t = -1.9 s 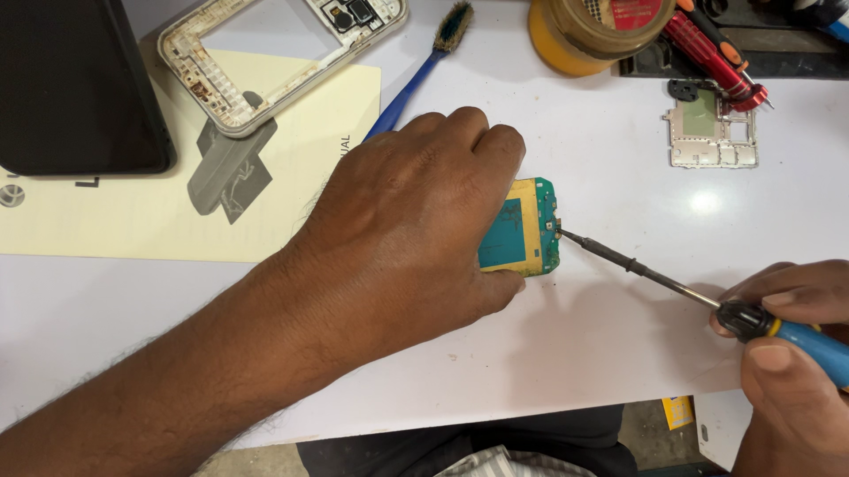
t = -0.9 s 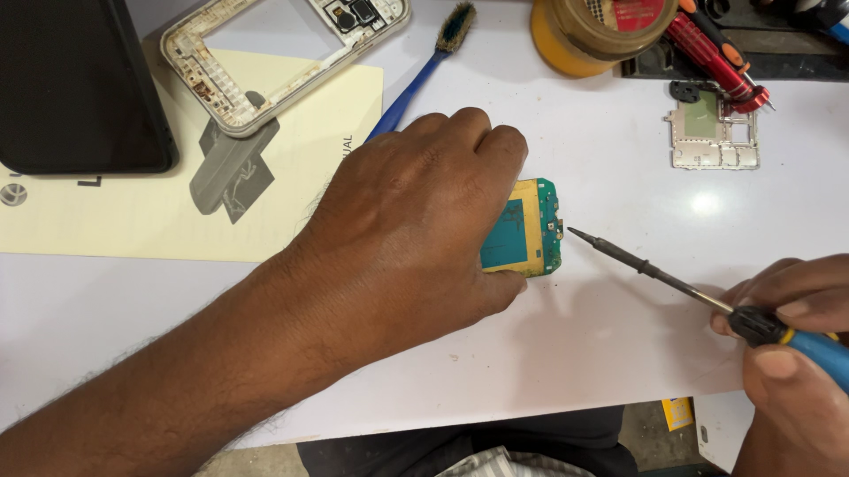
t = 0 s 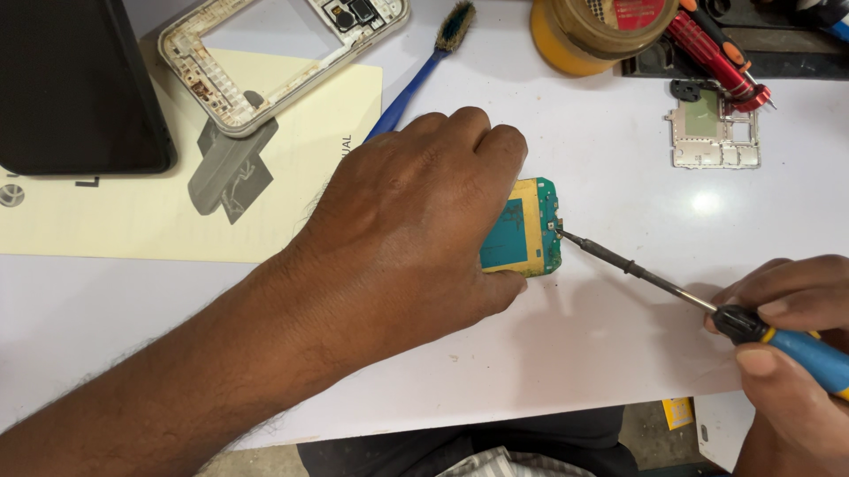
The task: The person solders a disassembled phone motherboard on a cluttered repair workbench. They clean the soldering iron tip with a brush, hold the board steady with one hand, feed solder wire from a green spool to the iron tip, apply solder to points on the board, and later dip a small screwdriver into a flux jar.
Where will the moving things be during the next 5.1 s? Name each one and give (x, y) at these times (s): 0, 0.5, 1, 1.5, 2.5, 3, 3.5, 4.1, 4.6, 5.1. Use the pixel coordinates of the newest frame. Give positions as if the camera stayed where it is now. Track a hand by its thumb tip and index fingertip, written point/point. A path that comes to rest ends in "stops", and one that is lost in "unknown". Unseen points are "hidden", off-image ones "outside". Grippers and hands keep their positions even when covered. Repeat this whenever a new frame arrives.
blue and yellow soldering iron: (712, 310) (718, 308) (714, 307) (710, 307) (701, 311) (697, 316) stops
left hand: (500, 281)/(495, 186) (500, 280)/(493, 188) (498, 283)/(493, 182) (501, 282)/(497, 178) (502, 286)/(490, 190) (501, 292)/(480, 200) (500, 291)/(479, 203) (503, 289)/(489, 190) stops
right hand: (746, 341)/(780, 309) (753, 341)/(781, 306) (754, 337)/(777, 309) (743, 343)/(772, 306) (726, 340)/(766, 312) (716, 347)/(760, 320) (713, 356)/(754, 314) (719, 360)/(760, 309) stops

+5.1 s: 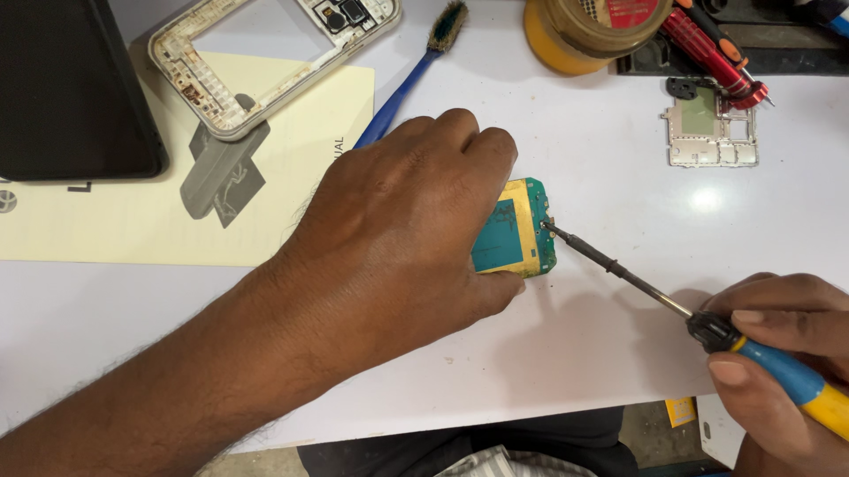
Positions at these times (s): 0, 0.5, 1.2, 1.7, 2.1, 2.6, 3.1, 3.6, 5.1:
blue and yellow soldering iron: (692, 318) (692, 320) (700, 317) (699, 317) (704, 322) (710, 320) (702, 318) (699, 316) (714, 321)
right hand: (718, 350)/(756, 305) (716, 353)/(757, 311) (735, 349)/(768, 317) (726, 355)/(763, 322) (729, 362)/(763, 313) (729, 355)/(766, 309) (720, 354)/(763, 322) (717, 351)/(761, 318) (734, 351)/(772, 305)

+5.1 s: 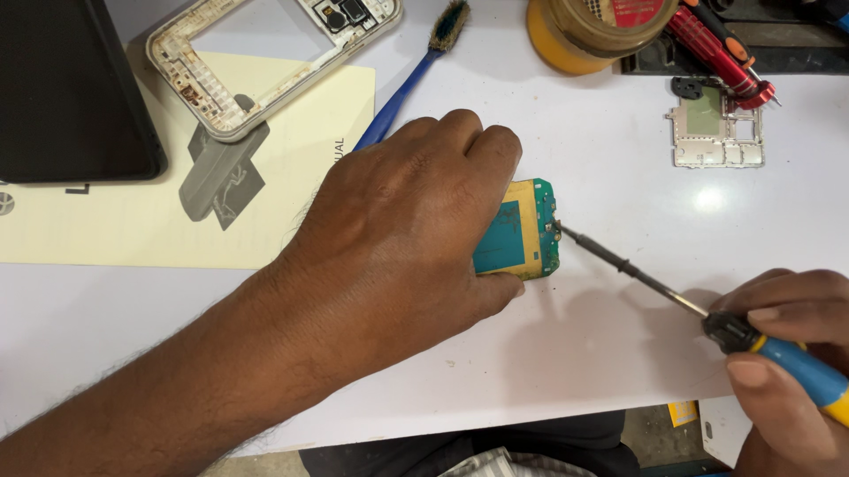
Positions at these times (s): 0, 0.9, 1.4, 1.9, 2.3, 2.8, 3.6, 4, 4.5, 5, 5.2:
green phone motherboard: (512, 232) (508, 226) (507, 225) (583, 224) (545, 161) (524, 242) (524, 236) (528, 237) (521, 254) (532, 249) (538, 246)
blue and yellow soldering iron: (707, 317) (701, 316) (702, 314) (728, 287) (724, 279) (732, 271) (718, 306) (716, 307) (722, 338) (738, 322) (746, 320)
left hand: (499, 292)/(490, 183) (494, 287)/(484, 181) (493, 286)/(482, 184) (524, 217)/(517, 215) (518, 258)/(520, 206) (498, 272)/(547, 172) (513, 279)/(555, 165) (510, 282)/(566, 176) (498, 291)/(570, 191) (512, 274)/(581, 187) (508, 269)/(580, 188)
right hand: (725, 346)/(765, 301) (727, 351)/(760, 310) (725, 345)/(762, 310) (764, 322)/(782, 307) (746, 320)/(779, 288) (760, 326)/(772, 296) (764, 336)/(762, 307) (757, 340)/(758, 304) (774, 357)/(762, 315) (790, 344)/(770, 310) (800, 344)/(775, 314)

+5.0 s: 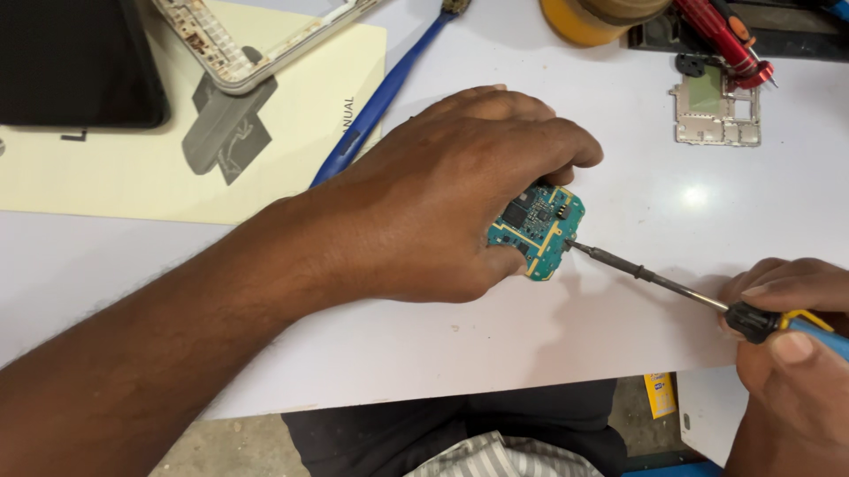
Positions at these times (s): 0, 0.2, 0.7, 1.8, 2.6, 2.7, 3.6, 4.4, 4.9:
blue and yellow soldering iron: (724, 309) (732, 307) (723, 301) (705, 292) (711, 302) (718, 307) (712, 303) stops
left hand: (512, 252)/(584, 164) (508, 248)/(582, 166) (506, 246)/(579, 161) (500, 239)/(576, 156) (503, 241)/(577, 161) (505, 242)/(578, 162) (502, 243)/(580, 158) stops
right hand: (774, 329)/(755, 297) (783, 329)/(759, 301) (773, 321)/(751, 295) (760, 313)/(741, 294) (761, 323)/(742, 297) (766, 325)/(746, 297) (757, 323)/(740, 298) (753, 308)/(735, 291) (759, 315)/(739, 296)

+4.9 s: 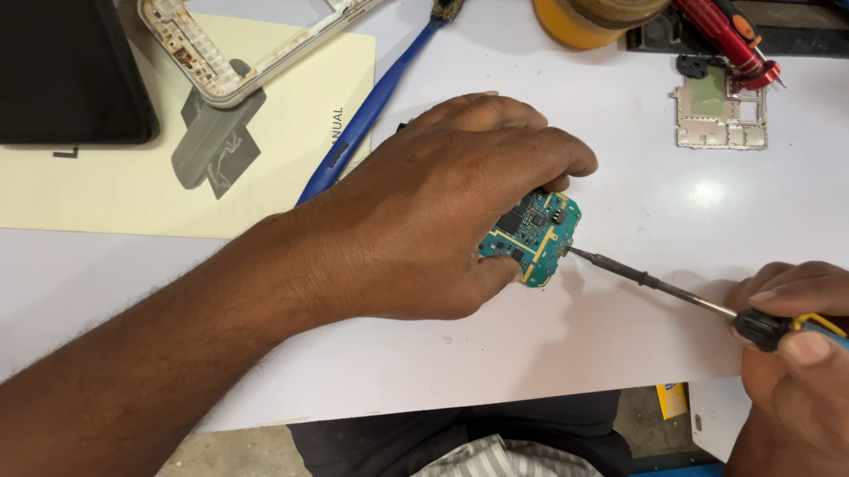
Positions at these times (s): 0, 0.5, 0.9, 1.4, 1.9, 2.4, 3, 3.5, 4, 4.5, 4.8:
right hand: (786, 329)/(764, 309) (789, 333)/(765, 313) (788, 335)/(763, 309) (795, 333)/(768, 310) (796, 347)/(772, 320) (785, 340)/(765, 310) (782, 336)/(759, 310) (788, 342)/(763, 314) (791, 339)/(764, 315) (791, 335)/(764, 312) (783, 333)/(761, 308)

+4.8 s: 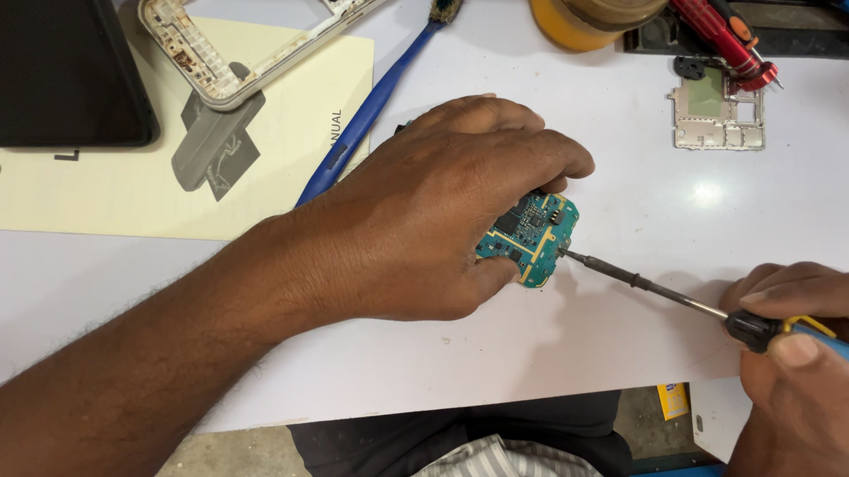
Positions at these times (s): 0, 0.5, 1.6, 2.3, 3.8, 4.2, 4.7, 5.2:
green phone motherboard: (525, 235) (526, 233) (522, 233) (507, 233) (500, 231) (504, 229) (512, 222) (511, 224)
blue and yellow soldering iron: (723, 315) (717, 314) (776, 271) (840, 371) (696, 325) (695, 323) (702, 307) (704, 310)
left hand: (499, 261)/(575, 172) (498, 257)/(571, 170) (498, 261)/(540, 192) (493, 275)/(537, 187) (487, 283)/(541, 152) (497, 277)/(557, 152) (500, 270)/(563, 145) (502, 272)/(566, 148)
right hand: (778, 329)/(756, 305) (771, 328)/(750, 303) (771, 312)/(788, 291) (844, 407)/(840, 399) (732, 348)/(737, 297) (724, 343)/(735, 306) (728, 330)/(735, 290) (737, 335)/(746, 295)

